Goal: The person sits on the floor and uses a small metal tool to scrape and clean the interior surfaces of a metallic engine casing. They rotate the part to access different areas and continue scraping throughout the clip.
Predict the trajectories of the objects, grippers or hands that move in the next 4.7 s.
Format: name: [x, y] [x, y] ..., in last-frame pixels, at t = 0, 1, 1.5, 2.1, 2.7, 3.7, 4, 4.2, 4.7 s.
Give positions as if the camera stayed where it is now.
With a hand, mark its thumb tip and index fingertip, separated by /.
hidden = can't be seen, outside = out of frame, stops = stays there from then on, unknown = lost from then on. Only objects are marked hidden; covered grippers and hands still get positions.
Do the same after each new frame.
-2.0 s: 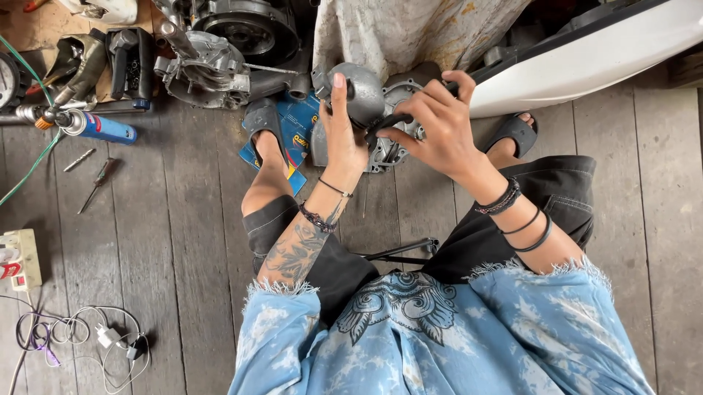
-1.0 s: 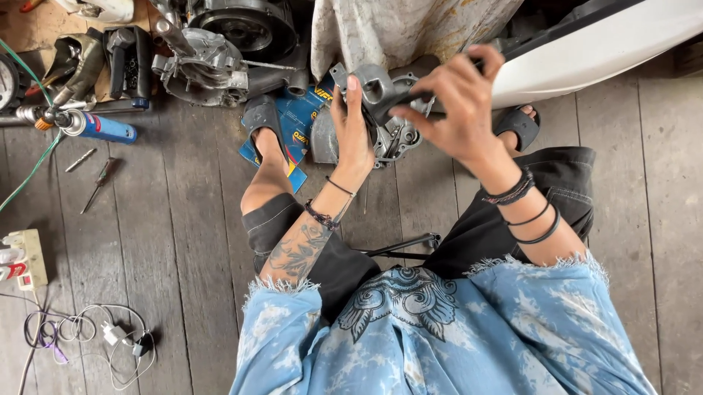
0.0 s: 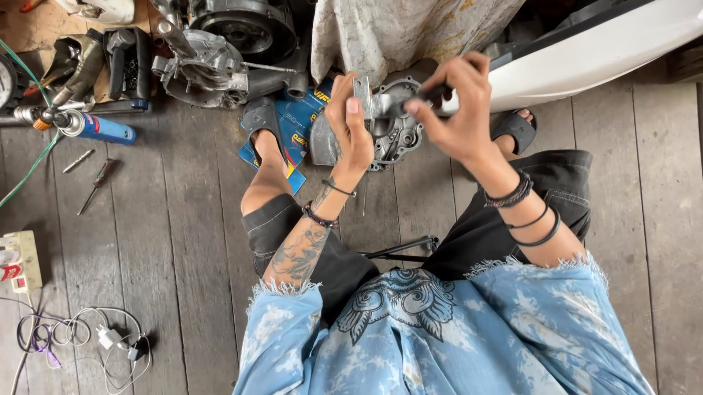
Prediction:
domed gray metal engine cover: [372, 108] [381, 109] [367, 114] [356, 111] [353, 106] [350, 107] [350, 108] [349, 108] [358, 113]
black-handled wire brush: [434, 95] [437, 116] [436, 110] [437, 106] [426, 104] [418, 119] [418, 114] [415, 123] [427, 115]
left hand: [352, 97]/[364, 109] [358, 99]/[369, 114] [330, 82]/[362, 109] [321, 67]/[346, 104] [310, 66]/[342, 94] [318, 62]/[338, 100] [319, 62]/[339, 98] [319, 64]/[341, 99] [336, 68]/[349, 105]
right hand: [411, 109]/[426, 96] [402, 112]/[424, 117] [403, 111]/[427, 112] [402, 104]/[435, 108] [397, 127]/[421, 102] [388, 148]/[410, 115] [392, 146]/[411, 112] [386, 158]/[406, 123] [398, 145]/[419, 113]

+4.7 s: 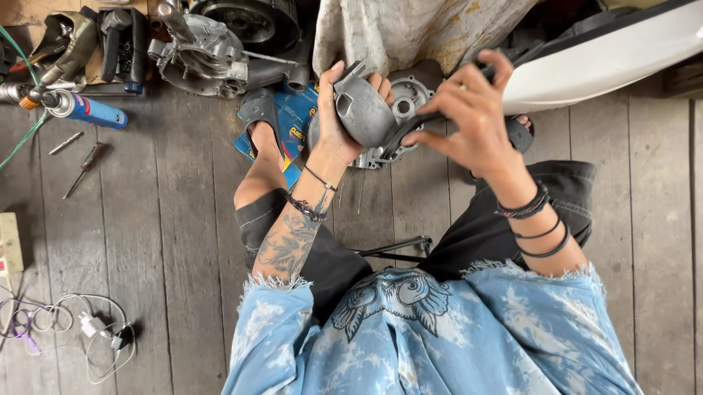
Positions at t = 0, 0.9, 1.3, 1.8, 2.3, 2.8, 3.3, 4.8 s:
domed gray metal engine cover: [362, 109] [371, 114] [383, 119] [372, 113] [368, 110] [354, 106] [337, 106] [356, 108]
black-handled wire brush: [433, 114] [424, 119] [444, 105] [441, 113] [434, 121] [431, 119] [426, 121] [430, 128]
left hand: [343, 61]/[354, 99] [359, 69]/[368, 107] [376, 77]/[396, 99] [360, 92]/[370, 105] [351, 90]/[362, 108] [320, 78]/[339, 95] [292, 75]/[325, 93] [325, 72]/[342, 91]
right hand: [403, 144]/[425, 112] [399, 149]/[420, 113] [417, 131]/[441, 103] [407, 111]/[427, 101] [406, 119]/[425, 123] [404, 113]/[429, 118] [398, 117]/[422, 122] [399, 126]/[422, 127]

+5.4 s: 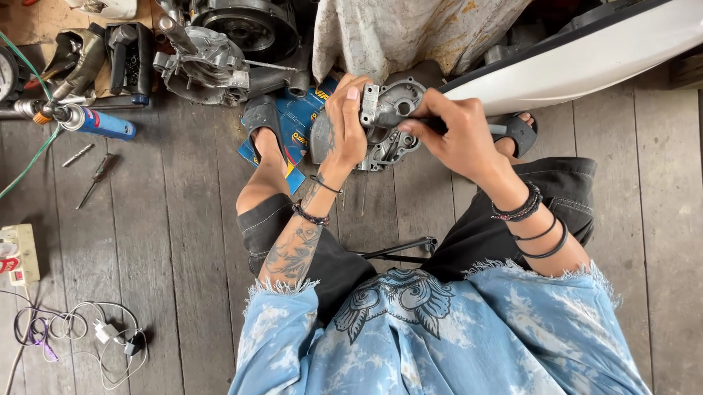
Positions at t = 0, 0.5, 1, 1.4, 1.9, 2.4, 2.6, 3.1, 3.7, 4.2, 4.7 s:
domed gray metal engine cover: [373, 112] [376, 107] [379, 107] [369, 109] [364, 99] [372, 102] [372, 108] [373, 113] [370, 109] [372, 110] [365, 100]
black-handled wire brush: [434, 125] [422, 122] [428, 107] [419, 112] [418, 124] [425, 117] [423, 121] [420, 127] [422, 122] [420, 126] [400, 138]
left hand: [349, 87]/[371, 112] [362, 94]/[362, 104] [358, 91]/[372, 100] [337, 83]/[363, 98] [325, 67]/[364, 89] [353, 68]/[379, 87] [353, 72]/[348, 108] [351, 78]/[366, 106] [347, 72]/[347, 82] [348, 73]/[351, 81] [333, 53]/[338, 73]
right hand: [402, 126]/[419, 122] [401, 104]/[419, 121] [410, 94]/[428, 111] [406, 99]/[425, 116] [387, 122]/[411, 124] [397, 110]/[417, 113] [395, 116]/[419, 114] [393, 123]/[409, 121] [398, 120]/[415, 117] [394, 126]/[411, 121] [381, 140]/[395, 136]

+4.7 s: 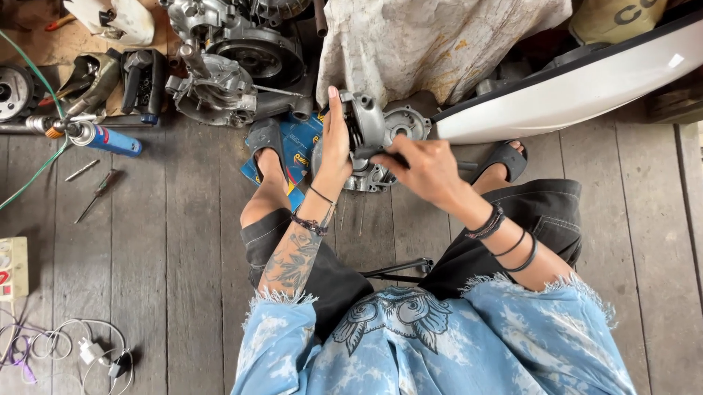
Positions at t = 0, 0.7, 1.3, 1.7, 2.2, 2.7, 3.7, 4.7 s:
domed gray metal engine cover: [366, 123] [346, 115] [346, 113] [337, 117] [351, 123] [348, 122] [384, 149] [371, 142]
black-handled wire brush: [398, 158] [384, 162] [397, 151] [416, 124] [403, 137] [419, 125] [432, 112] [423, 142]
left hand: [339, 80]/[341, 100] [310, 90]/[343, 104] [308, 94]/[350, 99] [305, 89]/[341, 95] [328, 100]/[348, 103] [325, 102]/[352, 99] [380, 118]/[394, 125] [365, 104]/[384, 121]
right hand: [381, 160]/[393, 156] [368, 165]/[393, 160] [376, 150]/[394, 148] [401, 128]/[409, 122] [379, 159]/[395, 141] [394, 143]/[412, 124] [410, 122]/[428, 115] [397, 158]/[411, 140]

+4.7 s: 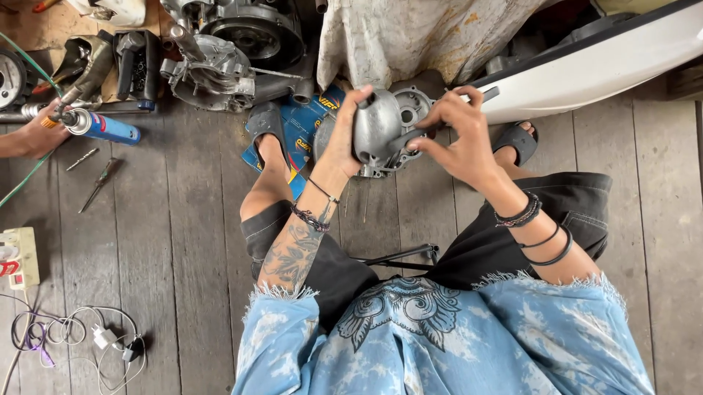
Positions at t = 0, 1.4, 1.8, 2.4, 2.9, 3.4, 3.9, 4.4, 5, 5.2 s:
domed gray metal engine cover: [377, 127] [386, 133] [384, 132] [384, 133] [383, 131] [388, 133] [400, 152] [402, 158] [406, 166] [406, 164]
black-handled wire brush: [433, 128] [445, 118] [443, 119] [447, 115] [440, 129] [445, 129] [456, 124] [460, 121] [460, 124] [459, 132]
left hand: [371, 87]/[391, 105] [384, 99]/[396, 109] [379, 97]/[394, 105] [368, 84]/[392, 110] [365, 83]/[403, 105] [380, 85]/[416, 104] [408, 110]/[384, 131] [410, 115]/[383, 136] [416, 131]/[400, 152] [412, 145]/[432, 132]
right hand: [405, 146]/[420, 126] [422, 135]/[438, 119] [414, 133]/[432, 118] [417, 127]/[436, 114] [417, 148]/[431, 131] [422, 148]/[435, 131] [430, 146]/[447, 127] [434, 144]/[456, 125] [438, 147]/[446, 124] [439, 157]/[446, 131]

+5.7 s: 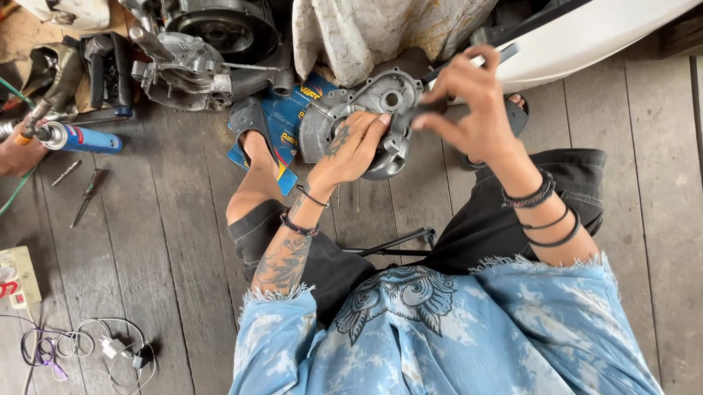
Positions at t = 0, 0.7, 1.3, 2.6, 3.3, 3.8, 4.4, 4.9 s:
domed gray metal engine cover: [387, 150] [387, 145] [386, 114] [338, 105] [363, 89] [365, 90] [364, 112] [351, 104]
black-handled wire brush: [442, 103] [439, 112] [428, 96] [433, 92] [406, 104] [419, 101] [416, 109] [419, 101]
left hand: [379, 130]/[386, 115] [374, 120]/[374, 116] [369, 78]/[375, 114] [292, 76]/[334, 76] [356, 72]/[349, 77] [372, 97]/[357, 85] [331, 75]/[339, 77] [325, 84]/[342, 76]
right hand: [411, 129]/[427, 105] [411, 142]/[420, 114] [397, 110]/[422, 98] [412, 91]/[415, 80] [363, 121]/[384, 76] [379, 109]/[387, 86] [364, 157]/[373, 65] [405, 92]/[400, 80]

